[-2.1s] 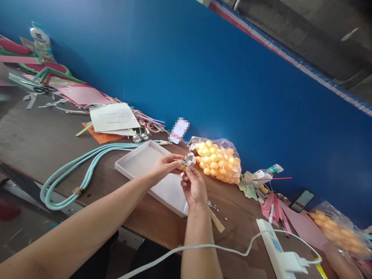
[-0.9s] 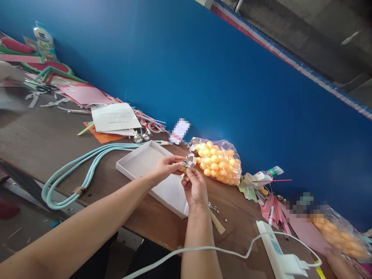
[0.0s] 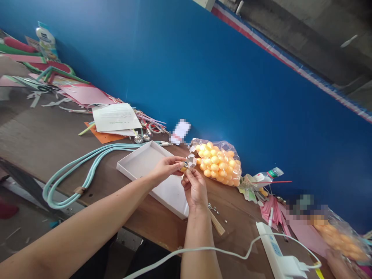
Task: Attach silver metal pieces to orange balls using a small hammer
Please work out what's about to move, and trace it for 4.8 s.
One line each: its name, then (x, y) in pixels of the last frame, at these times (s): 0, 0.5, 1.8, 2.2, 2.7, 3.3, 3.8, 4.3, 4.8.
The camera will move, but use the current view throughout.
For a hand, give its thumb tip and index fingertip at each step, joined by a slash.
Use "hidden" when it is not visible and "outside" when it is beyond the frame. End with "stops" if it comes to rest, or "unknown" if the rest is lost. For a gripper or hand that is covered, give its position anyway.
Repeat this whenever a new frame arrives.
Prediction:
orange ball with silver studs: (185, 167) (185, 166) (184, 166) (177, 158) (173, 156) stops
small wooden-handled hammer: (212, 218) (212, 218) (212, 218) (194, 193) (198, 192) (191, 176) stops
left hand: (186, 163)/(187, 160) (186, 162)/(187, 160) (185, 161)/(187, 159) (177, 153)/(178, 152) (172, 150)/(173, 150) stops
right hand: (187, 170)/(188, 171) (188, 169)/(188, 171) (189, 167)/(187, 171) (187, 183)/(188, 179) (191, 180)/(189, 178) (188, 170)/(190, 166) stops

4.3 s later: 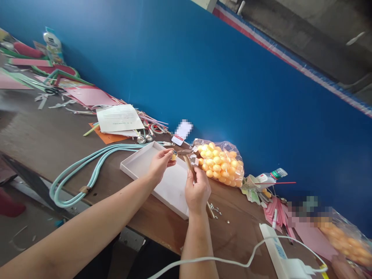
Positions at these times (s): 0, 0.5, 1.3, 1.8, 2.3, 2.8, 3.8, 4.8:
orange ball with silver studs: (174, 157) (173, 157) (173, 157) (173, 157) (173, 157) (170, 154) (184, 165) (186, 167)
small wooden-handled hammer: (193, 175) (192, 175) (192, 175) (192, 175) (192, 176) (196, 182) (196, 195) (196, 195)
left hand: (175, 151)/(175, 150) (175, 150)/(174, 150) (174, 150)/(174, 150) (174, 150)/(173, 150) (173, 150)/(173, 150) (170, 149)/(170, 149) (186, 160)/(187, 160) (187, 162)/(189, 161)

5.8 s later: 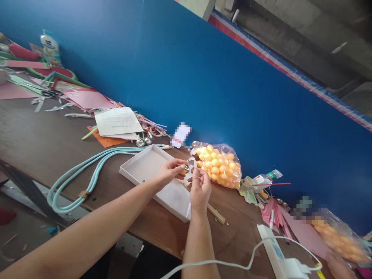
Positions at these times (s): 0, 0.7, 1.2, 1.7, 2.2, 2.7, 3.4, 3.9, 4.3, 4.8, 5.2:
small silver metal stud: hidden hidden hidden hidden (222, 199) (216, 174) (187, 171) (186, 167) (188, 170) (185, 168) (185, 168)
left hand: (188, 165)/(188, 164) (188, 164)/(187, 164) (187, 163)/(187, 163) (187, 164)/(187, 163) (186, 163)/(186, 163) (184, 162)/(185, 162) (182, 161)/(182, 161) (180, 161)/(183, 161) (180, 162)/(183, 161) (186, 164)/(185, 163) (186, 164)/(186, 163)
right hand: (196, 169)/(194, 169) (214, 197)/(213, 197) (213, 202)/(212, 202) (209, 204)/(210, 208) (222, 198)/(222, 199) (217, 176)/(215, 176) (189, 171)/(189, 171) (188, 170)/(187, 169) (190, 171)/(190, 171) (185, 171)/(186, 171) (186, 170)/(187, 171)

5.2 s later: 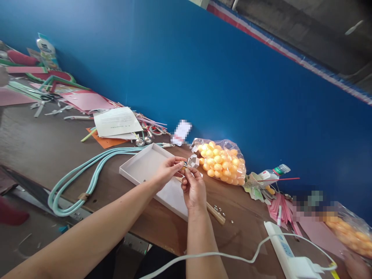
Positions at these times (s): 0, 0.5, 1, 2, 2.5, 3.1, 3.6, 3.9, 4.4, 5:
orange ball with silver studs: (184, 167) (184, 166) (184, 166) (184, 167) (184, 167) (184, 168) (184, 168) (185, 168) (185, 167) (175, 157)
small wooden-handled hammer: (209, 208) (209, 208) (209, 208) (209, 208) (209, 208) (209, 208) (209, 208) (209, 208) (209, 208) (197, 195)
left hand: (186, 163)/(186, 161) (186, 163)/(186, 161) (186, 163)/(186, 161) (187, 163)/(186, 162) (186, 164)/(186, 162) (186, 166)/(186, 163) (186, 166)/(186, 163) (187, 165)/(187, 162) (186, 161)/(186, 161) (175, 151)/(176, 152)
right hand: (187, 169)/(188, 169) (186, 169)/(187, 169) (186, 170)/(187, 170) (186, 169)/(188, 170) (186, 170)/(189, 169) (185, 170)/(189, 169) (185, 169)/(189, 170) (185, 169)/(189, 170) (192, 168)/(190, 169) (181, 184)/(183, 178)

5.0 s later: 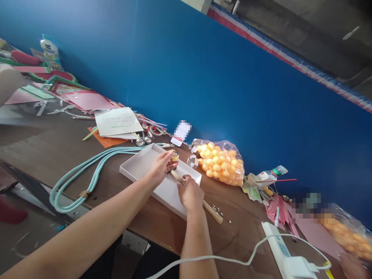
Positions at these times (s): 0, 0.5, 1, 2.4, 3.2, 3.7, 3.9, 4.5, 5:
orange ball with silver studs: (174, 157) (169, 154) (172, 154) (170, 154) (169, 155) (167, 153) (179, 160) (186, 167) (187, 166)
small wooden-handled hammer: (196, 195) (191, 171) (186, 175) (184, 174) (184, 176) (195, 194) (206, 210) stops
left hand: (174, 151)/(175, 152) (167, 150)/(168, 148) (171, 151)/(170, 149) (169, 151)/(169, 149) (168, 151)/(167, 150) (166, 149)/(165, 147) (178, 155)/(179, 154) (186, 164)/(189, 162) (186, 163)/(189, 161)
right hand: (180, 184)/(183, 178) (190, 172)/(189, 164) (185, 172)/(185, 165) (182, 173)/(182, 167) (182, 174)/(182, 167) (187, 182)/(184, 179) (187, 174)/(187, 168) (186, 169)/(189, 164) (187, 168)/(189, 164)

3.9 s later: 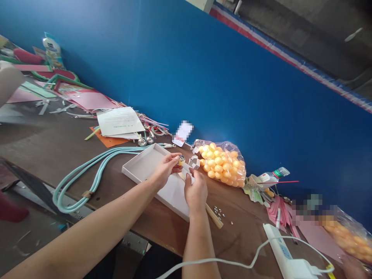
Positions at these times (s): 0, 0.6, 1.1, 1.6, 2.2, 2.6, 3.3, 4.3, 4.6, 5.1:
orange ball with silver studs: (181, 161) (189, 167) stops
left hand: (181, 156)/(181, 154) (189, 165)/(191, 163) stops
right hand: (189, 175)/(189, 169) (189, 170)/(191, 165) (190, 169)/(191, 165) (190, 170)/(191, 164) (193, 168)/(191, 164) (192, 169)/(190, 164) (194, 168)/(191, 165) (194, 168)/(191, 165) (194, 168)/(191, 165) (191, 169)/(190, 164)

